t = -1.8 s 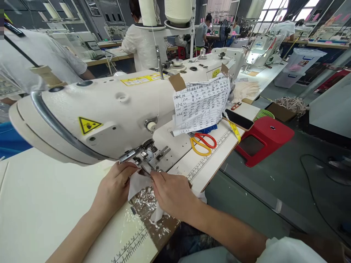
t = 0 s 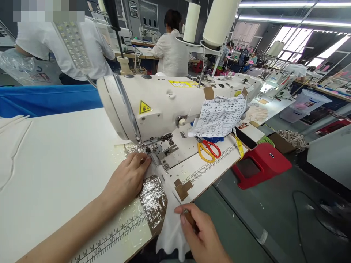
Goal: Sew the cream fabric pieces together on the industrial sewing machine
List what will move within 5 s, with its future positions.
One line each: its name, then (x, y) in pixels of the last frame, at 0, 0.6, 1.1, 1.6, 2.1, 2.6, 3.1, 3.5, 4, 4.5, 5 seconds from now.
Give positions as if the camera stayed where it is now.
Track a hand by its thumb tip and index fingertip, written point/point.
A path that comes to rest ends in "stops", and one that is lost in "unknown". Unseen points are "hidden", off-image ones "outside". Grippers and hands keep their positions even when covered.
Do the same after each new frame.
wooden-handled awl: (188, 214) (173, 197) (163, 184) (154, 192) (164, 185) (160, 168) (160, 169) (158, 167) (159, 169) (166, 187) (184, 206)
sheer cream fabric piece: (172, 219) (163, 209) (154, 201) (145, 199) (148, 188) (147, 178) (147, 179) (146, 179) (145, 180) (150, 195) (160, 204)
left hand: (141, 168)/(152, 160) (141, 166)/(151, 159) (143, 168)/(151, 163) (142, 166)/(149, 157) (145, 156)/(146, 158) (145, 156)/(145, 158) (145, 155)/(145, 158) (146, 155)/(145, 158) (144, 157)/(143, 157) (141, 163)/(151, 161) (147, 174)/(152, 161)
right hand: (183, 215)/(174, 216) (174, 200)/(164, 193) (165, 189)/(157, 181) (156, 195)/(143, 187) (163, 190)/(158, 179) (161, 173)/(158, 165) (161, 173)/(158, 166) (159, 173)/(157, 165) (160, 174)/(159, 168) (169, 193)/(165, 186) (185, 211)/(179, 208)

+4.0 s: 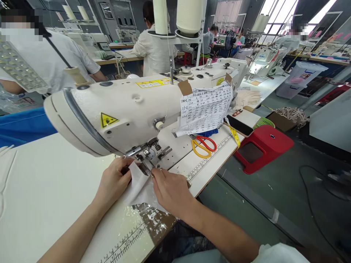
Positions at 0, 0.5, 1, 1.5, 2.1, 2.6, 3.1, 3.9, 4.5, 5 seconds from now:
wooden-handled awl: (153, 175) (162, 192) (182, 209) (177, 203) (171, 199) (164, 192) (161, 191) (180, 189) stops
sheer cream fabric piece: (140, 189) (147, 204) (156, 213) (160, 207) (158, 203) (151, 197) (146, 195) (134, 171) (121, 168) (118, 166)
left hand: (135, 166)/(136, 166) (132, 173)/(144, 169) (141, 183)/(146, 168) (144, 185)/(146, 167) (147, 191)/(149, 173) (142, 186)/(146, 170) (134, 181)/(142, 168) (142, 187)/(148, 171) (148, 189)/(149, 173) (147, 188)/(149, 171)
right hand: (155, 180)/(153, 175) (166, 199)/(161, 192) (184, 215)/(177, 213) (182, 207)/(174, 206) (176, 202)/(168, 202) (169, 196)/(162, 194) (165, 196)/(159, 195) (176, 190)/(173, 191) stops

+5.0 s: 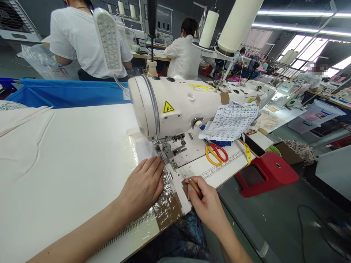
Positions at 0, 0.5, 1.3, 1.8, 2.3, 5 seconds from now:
wooden-handled awl: (194, 186) (193, 186) (196, 184) (191, 188) (184, 194) hidden
sheer cream fabric piece: (144, 149) (143, 145) (127, 117) stops
left hand: (163, 176)/(165, 162) (159, 167)/(161, 157) (94, 217)/(111, 195) unknown

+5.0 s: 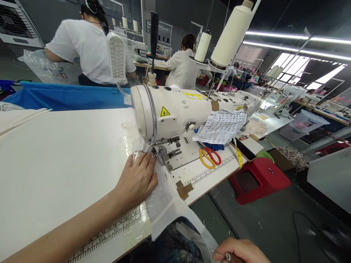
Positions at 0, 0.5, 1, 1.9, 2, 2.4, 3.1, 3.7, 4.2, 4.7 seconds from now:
wooden-handled awl: hidden hidden (213, 234) (194, 212) (191, 211) (181, 220) (185, 216) (184, 210) (183, 216) (179, 184)
sheer cream fabric piece: (166, 203) (166, 194) (169, 188) (170, 190) (170, 190) (160, 195) (162, 192) (164, 187) (164, 209) (175, 184)
left hand: (155, 170)/(155, 157) (156, 175)/(158, 163) (156, 175)/(159, 164) (154, 172)/(157, 162) (152, 171)/(156, 161) (153, 172)/(156, 161) (155, 172)/(157, 162) (154, 171)/(157, 161) (146, 161)/(151, 162) (151, 156)/(150, 158)

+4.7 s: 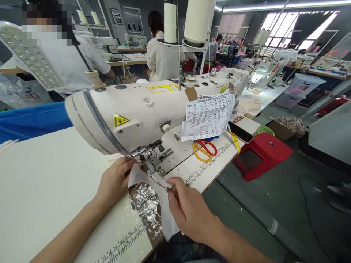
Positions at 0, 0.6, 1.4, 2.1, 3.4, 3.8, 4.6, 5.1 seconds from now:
wooden-handled awl: (172, 191) (158, 173) (157, 171) (157, 182) (190, 234) (192, 224) (169, 198) (162, 187)
sheer cream fabric piece: (162, 197) (147, 192) (147, 192) (150, 196) (169, 220) (172, 225) (158, 222) (155, 215)
left hand: (138, 166)/(139, 167) (137, 168)/(138, 166) (136, 167)/(138, 165) (137, 170)/(142, 169) (132, 180)/(144, 166) (132, 181)/(146, 168) (135, 177)/(145, 169) (137, 179)/(146, 169)
right hand: (171, 195)/(165, 187) (155, 183)/(152, 176) (156, 182)/(153, 177) (161, 189)/(157, 180) (179, 240)/(174, 241) (182, 226)/(177, 227) (159, 211)/(157, 204) (157, 199)/(150, 193)

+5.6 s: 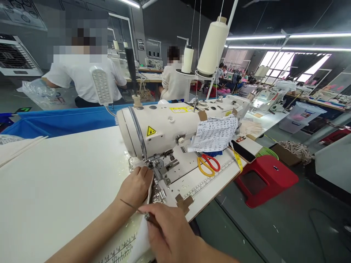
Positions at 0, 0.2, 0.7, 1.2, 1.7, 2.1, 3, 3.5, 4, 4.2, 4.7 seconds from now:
wooden-handled awl: (149, 217) (164, 217) (163, 185) (162, 183) (162, 183) (160, 184) (160, 186) (160, 185) (160, 186) (159, 185) (175, 226)
sheer cream fabric piece: (143, 226) (150, 222) (150, 199) (149, 198) (149, 198) (149, 199) (150, 202) (148, 199) (148, 200) (148, 200) (158, 224)
left hand: (146, 177)/(150, 181) (146, 174)/(148, 177) (149, 174)/(147, 176) (149, 174)/(147, 176) (149, 174)/(148, 176) (151, 174)/(148, 176) (146, 177)/(148, 174) (143, 177)/(145, 176) (143, 176)/(144, 176) (142, 177)/(146, 177) (148, 185)/(155, 180)
right hand: (151, 230)/(137, 215) (163, 224)/(153, 211) (166, 189)/(161, 185) (165, 189)/(161, 183) (165, 189)/(160, 184) (163, 189)/(159, 184) (162, 190)/(160, 184) (163, 190)/(160, 185) (163, 190)/(160, 185) (163, 188)/(160, 184) (182, 231)/(173, 227)

